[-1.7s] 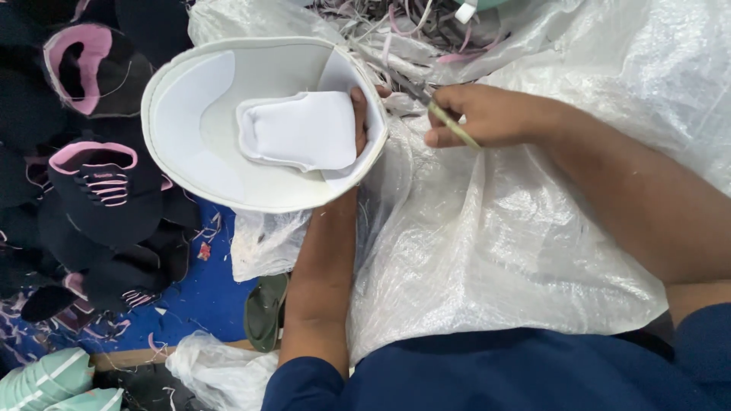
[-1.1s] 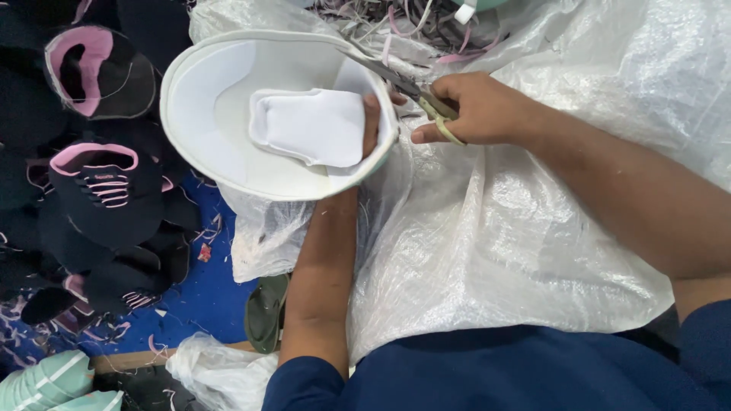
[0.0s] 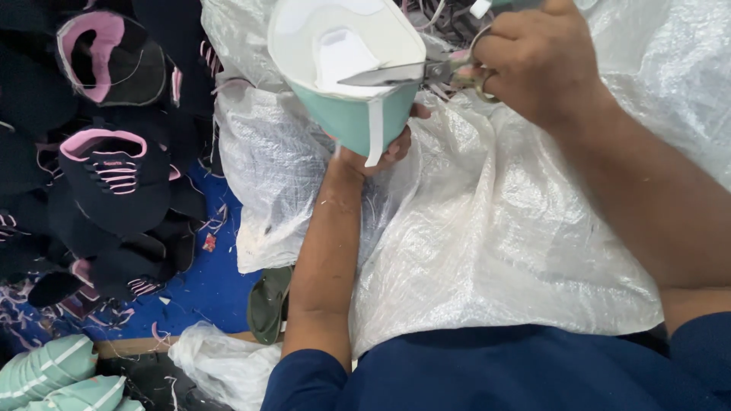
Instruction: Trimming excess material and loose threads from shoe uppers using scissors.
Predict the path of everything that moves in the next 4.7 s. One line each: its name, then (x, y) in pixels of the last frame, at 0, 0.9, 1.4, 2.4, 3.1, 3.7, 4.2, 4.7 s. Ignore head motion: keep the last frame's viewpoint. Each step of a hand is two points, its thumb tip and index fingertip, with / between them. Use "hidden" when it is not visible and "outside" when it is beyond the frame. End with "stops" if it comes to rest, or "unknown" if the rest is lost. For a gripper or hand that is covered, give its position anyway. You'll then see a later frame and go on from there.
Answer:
metal scissors with yellowish handles: (440, 71) (436, 57) (444, 51) (443, 51) (465, 35) (461, 59) (467, 56) outside
mint and white shoe upper: (348, 69) (351, 56) (336, 57) (364, 57) (365, 154) (386, 135) (258, 138) outside
left hand: (373, 105)/(421, 114) (381, 95)/(385, 85) (387, 93)/(386, 86) (384, 92)/(393, 91) (385, 93)/(379, 81) (377, 115)/(381, 105) (353, 117)/(363, 108) (328, 20)/(345, 19)
right hand: (470, 80)/(493, 68) (439, 109)/(479, 71) (448, 94)/(483, 63) (446, 91)/(478, 61) (453, 81)/(496, 64) (445, 98)/(490, 70) (462, 111)/(503, 82) outside

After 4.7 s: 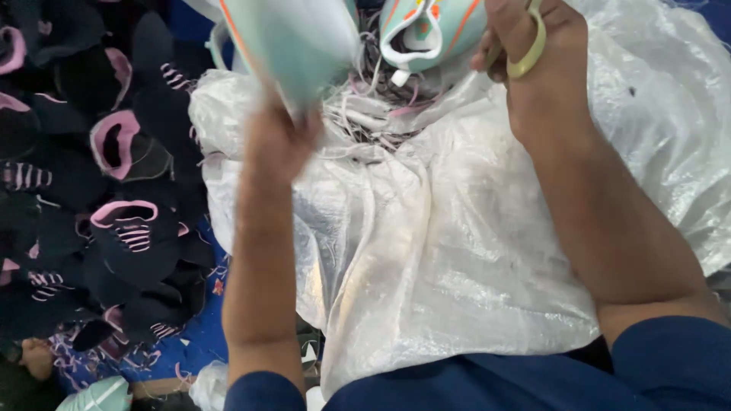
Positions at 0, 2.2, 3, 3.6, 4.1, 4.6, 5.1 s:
metal scissors with yellowish handles: (503, 34) (496, 63) (513, 57) (522, 30) (421, 64) (402, 69) (379, 87)
mint and white shoe upper: (432, 29) (432, 29) (432, 29) (461, 34) (333, 108) (246, 113) (292, 113)
right hand: outside/(497, 27) (481, 33)/(489, 57) (499, 28)/(504, 49) outside/(523, 15) (406, 89)/(429, 86) (390, 106)/(412, 96) (378, 142)/(413, 111)

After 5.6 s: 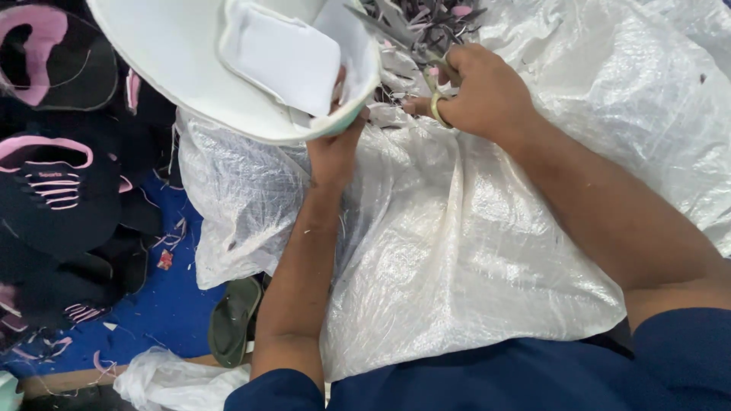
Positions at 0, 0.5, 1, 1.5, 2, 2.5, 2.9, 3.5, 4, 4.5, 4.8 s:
metal scissors with yellowish handles: (423, 55) (438, 56) (429, 65) (482, 31) (459, 47) (451, 41) (412, 80) (424, 60) (422, 55) (422, 61) (421, 62)
mint and white shoe upper: (246, 59) (262, 54) (263, 56) (373, 64) (348, 72) (260, 78) (296, 84) (328, 100) (325, 98) (333, 99) (333, 98)
left hand: (367, 112)/(344, 76) (373, 112)/(350, 73) (375, 114)/(353, 73) (393, 153)/(400, 126) (362, 128)/(369, 103) (353, 132)/(361, 107) (326, 173)/(332, 151) (303, 188)/(309, 167) (297, 189)/(305, 166) stops
right hand: (408, 113)/(452, 82) (420, 94)/(458, 89) (416, 101)/(452, 93) (446, 53)/(454, 46) (432, 73)/(434, 73) (429, 72)/(437, 72) (420, 126)/(454, 92) (464, 73)/(468, 61) (469, 70)/(466, 57) (468, 72)/(462, 58) (465, 76)/(460, 61)

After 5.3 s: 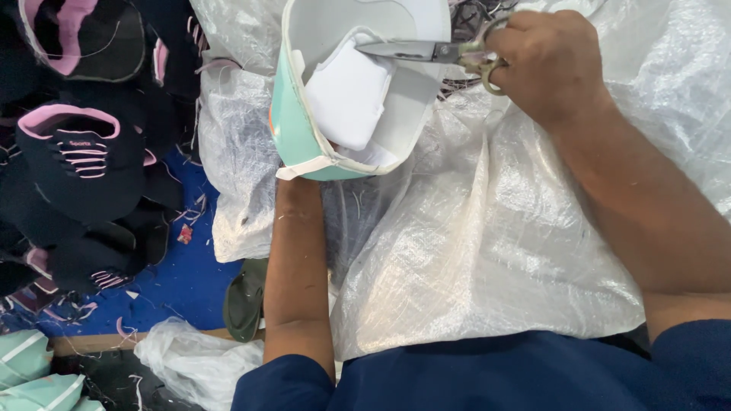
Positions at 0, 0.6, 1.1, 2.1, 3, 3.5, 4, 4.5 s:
metal scissors with yellowish handles: (452, 53) (439, 80) (435, 72) (464, 68) (417, 118) (487, 49) (495, 58) (474, 83)
mint and white shoe upper: (356, 85) (320, 76) (339, 82) (329, 72) (337, 65) (330, 77) (378, 127) (399, 162)
left hand: (312, 170)/(325, 148) (310, 173)/(325, 151) (310, 149)/(328, 127) (344, 118)/(334, 89) (372, 114)/(358, 90) (338, 111)/(347, 87) (381, 132)/(382, 116) (395, 140)/(390, 125)
right hand: (491, 69)/(499, 53) (443, 133)/(487, 100) (442, 120)/(478, 90) (451, 115)/(482, 99) (424, 166)/(456, 135) (453, 88)/(477, 82) (484, 60)/(478, 84) (474, 76)/(452, 109)

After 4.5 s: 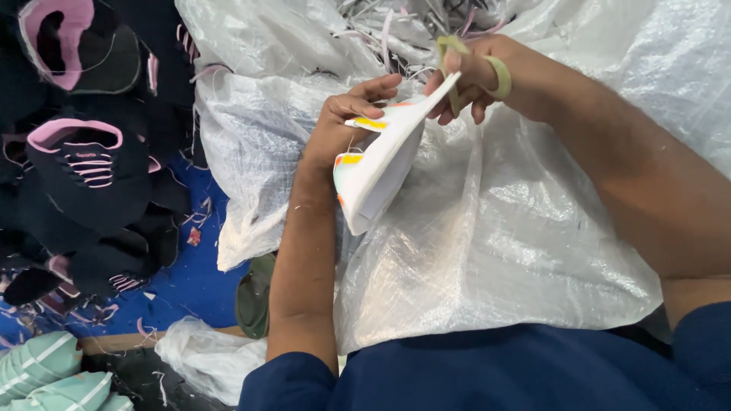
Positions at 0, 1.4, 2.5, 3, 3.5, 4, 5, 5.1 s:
metal scissors with yellowish handles: (453, 63) (483, 42) (415, 61) (414, 63) (425, 62) (482, 51) (469, 61) (476, 54)
mint and white shoe upper: (386, 151) (421, 86) (396, 74) stops
left hand: (383, 129)/(376, 114) (354, 84)/(340, 39) (375, 76)/(371, 60) (409, 161)/(408, 151) (437, 296)/(451, 265) (375, 89)/(362, 58) (372, 78)/(375, 75) (359, 72)/(360, 64)
right hand: (451, 55)/(436, 92) (446, 66)/(461, 53) (420, 106)/(455, 95) (418, 109)/(456, 96) (442, 102)/(472, 80) (508, 85)/(529, 36) (521, 68)/(520, 51) (525, 64)/(526, 48)

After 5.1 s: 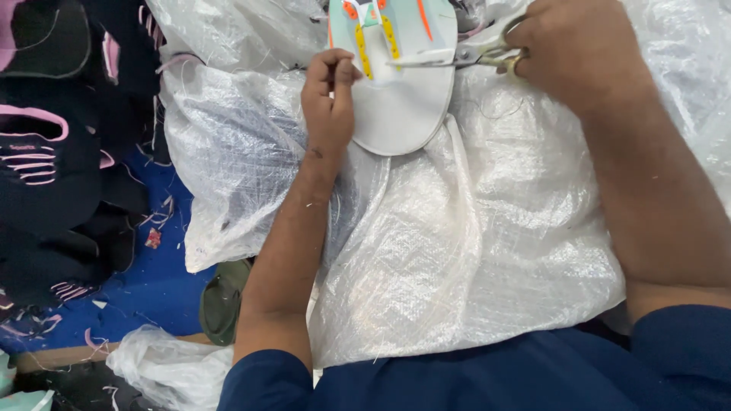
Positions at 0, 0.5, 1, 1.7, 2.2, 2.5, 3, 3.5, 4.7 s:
metal scissors with yellowish handles: (471, 55) (457, 51) (453, 62) (497, 16) (479, 4) (472, 45) (466, 40) (480, 4) (404, 103)
mint and white shoe upper: (394, 66) (394, 66) (394, 66) (403, 64) (318, 78) (299, 90) (312, 86) (312, 96) hidden
left hand: (353, 66)/(354, 58) (365, 95)/(356, 83) (364, 83)/(360, 79) (404, 81)/(382, 41) (314, 74)/(329, 61) (285, 101)/(306, 83) (261, 103)/(289, 77) (270, 90)/(305, 67) (416, 89)/(425, 71)
right hand: (517, 66)/(519, 51) (487, 69)/(508, 46) (499, 75)/(498, 54) (506, 35)/(527, 14) (506, 37)/(513, 23) (509, 54)/(522, 41) (492, 59)/(509, 37) (491, 52)/(517, 38) (451, 117)/(438, 105)

